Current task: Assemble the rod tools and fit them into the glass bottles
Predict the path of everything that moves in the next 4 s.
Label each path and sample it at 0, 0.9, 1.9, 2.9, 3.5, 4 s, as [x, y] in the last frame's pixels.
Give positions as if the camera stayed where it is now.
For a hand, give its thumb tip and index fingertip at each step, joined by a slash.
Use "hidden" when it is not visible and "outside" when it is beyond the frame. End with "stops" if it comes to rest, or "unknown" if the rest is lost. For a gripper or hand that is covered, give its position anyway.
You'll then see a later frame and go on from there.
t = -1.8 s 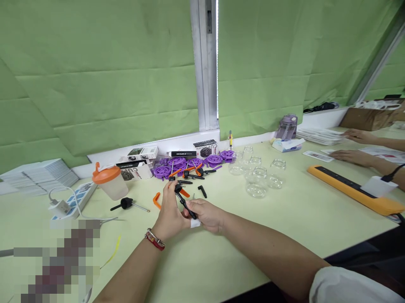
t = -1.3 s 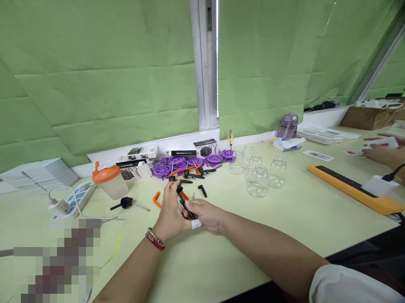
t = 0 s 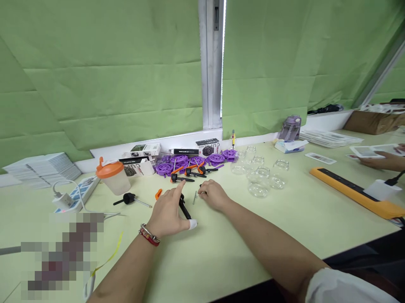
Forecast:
assembled black rod tool with orange lever: [183, 205] [182, 218] [183, 218] [184, 221] stops
left hand: [193, 220]/[187, 182] [182, 207]/[193, 199] [182, 202]/[193, 201] [186, 209]/[186, 213] [187, 210]/[187, 214] [187, 210]/[191, 212]
right hand: [201, 195]/[198, 196] [199, 201]/[197, 200] [191, 198]/[193, 199] [186, 215]/[182, 214] [186, 217]/[184, 215] [186, 220]/[187, 213]

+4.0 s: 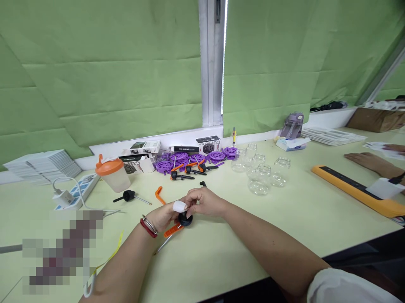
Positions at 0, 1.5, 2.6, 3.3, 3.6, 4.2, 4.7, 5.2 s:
assembled black rod tool with orange lever: [184, 219] [184, 218] [183, 214] [181, 189] [179, 191] [186, 182] [210, 165] [210, 165]
left hand: [186, 208]/[191, 210] [186, 205]/[190, 209] [182, 195]/[186, 208] [196, 213]/[178, 180] [178, 186]/[177, 186] [177, 186]/[173, 184] [170, 189]/[167, 183] [168, 189]/[168, 193]
right hand: [186, 217]/[187, 211] [189, 215]/[189, 210] [185, 210]/[188, 203] [183, 205]/[185, 208] [192, 201]/[191, 205] [200, 185]/[199, 188] [221, 165]/[220, 166] [220, 166]/[217, 166]

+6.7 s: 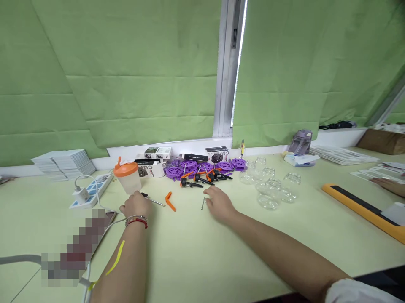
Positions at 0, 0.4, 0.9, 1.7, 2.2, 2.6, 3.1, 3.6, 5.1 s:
black pump head with metal rod: [143, 196] [149, 198] [157, 214] [180, 192] [187, 196] [191, 200] [194, 203] [195, 205] [182, 197]
orange lever: [169, 200] [171, 198] [199, 186] [213, 186] [213, 186] [205, 191] [202, 195] [201, 198] [189, 191]
left hand: [145, 199]/[142, 197] [149, 199]/[146, 197] [157, 207]/[155, 202] [186, 184]/[181, 193] [198, 194]/[188, 192] [200, 204]/[193, 192] [204, 207]/[196, 195] [206, 208]/[196, 192] [191, 197]/[184, 187]
right hand: [208, 199]/[203, 194] [178, 213]/[176, 214] [204, 191]/[208, 190] [215, 190]/[212, 194] [216, 191]/[213, 194] [212, 197]/[209, 200] [209, 201]/[205, 201] [208, 205]/[202, 203] [205, 218]/[198, 216]

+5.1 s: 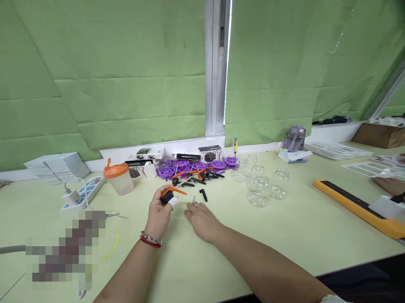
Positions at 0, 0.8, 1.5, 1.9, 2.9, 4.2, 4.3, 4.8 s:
black pump head with metal rod: [167, 197] [173, 200] [197, 215] [199, 220] [195, 218] [193, 215] [193, 216] [191, 218]
orange lever: [175, 190] [181, 194] [204, 212] [208, 217] [193, 211] hidden hidden hidden
small metal pin: [194, 199] [187, 216] [199, 200] [199, 204] hidden hidden hidden hidden
left hand: [177, 197]/[171, 186] [183, 203]/[179, 190] [204, 219]/[204, 205] [207, 226]/[209, 213] [204, 221]/[203, 216] [192, 205]/[199, 208] [194, 207]/[198, 211] [202, 213]/[198, 205]
right hand: [193, 217]/[187, 215] [190, 230]/[187, 234] [203, 194]/[203, 189] [199, 195]/[200, 193] [198, 206]/[192, 207] [200, 214]/[183, 205] [200, 216]/[181, 208] [197, 216]/[180, 197]

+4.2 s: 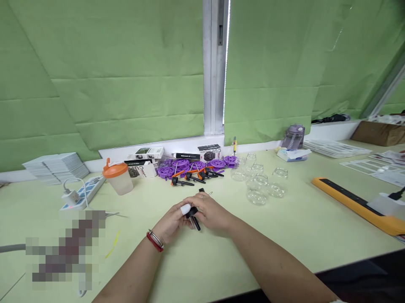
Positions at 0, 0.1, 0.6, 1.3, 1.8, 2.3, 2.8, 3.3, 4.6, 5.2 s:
black pump head with metal rod: [192, 214] [192, 215] [191, 217] [175, 205] [172, 203] [168, 201] [170, 201] [173, 201] [174, 201] [173, 197]
orange lever: hidden hidden hidden [184, 195] [181, 192] [175, 191] [176, 191] [179, 191] [179, 192] [178, 187]
black L-shaped nozzle: [202, 190] [202, 190] [202, 190] [202, 190] [204, 195] [192, 206] [189, 211] [192, 208] stops
left hand: [191, 204]/[198, 207] [193, 206]/[197, 210] [201, 212]/[197, 204] [183, 197]/[183, 199] [179, 194]/[178, 199] [175, 193]/[174, 195] [177, 194]/[176, 196] [183, 208]/[178, 199] [184, 207]/[179, 199] [180, 202]/[171, 190]
right hand: [199, 213]/[182, 204] [199, 215]/[180, 207] [196, 215]/[179, 196] [207, 191]/[200, 188] [210, 198]/[206, 199] [194, 210]/[189, 206] [191, 215]/[187, 212] [193, 212]/[191, 210] [191, 212]/[191, 209] [189, 211]/[190, 207]

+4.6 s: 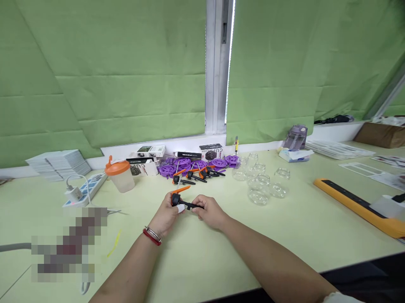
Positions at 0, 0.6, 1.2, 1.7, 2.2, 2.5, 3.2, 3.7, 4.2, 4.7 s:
black pump head with metal rod: [176, 199] [175, 196] [177, 194] [176, 190] [179, 190] [182, 191] [185, 191] [186, 193] stops
black L-shaped nozzle: [196, 206] [194, 204] [190, 206] [190, 205] [190, 204] [191, 208] [196, 216] stops
left hand: [186, 206]/[181, 197] [182, 200]/[173, 188] [183, 196]/[177, 185] [185, 200]/[177, 184] [196, 214]/[180, 181] [197, 220]/[181, 181] [200, 224]/[183, 181] [201, 226]/[185, 183] [202, 223]/[189, 184] [200, 227]/[189, 184]

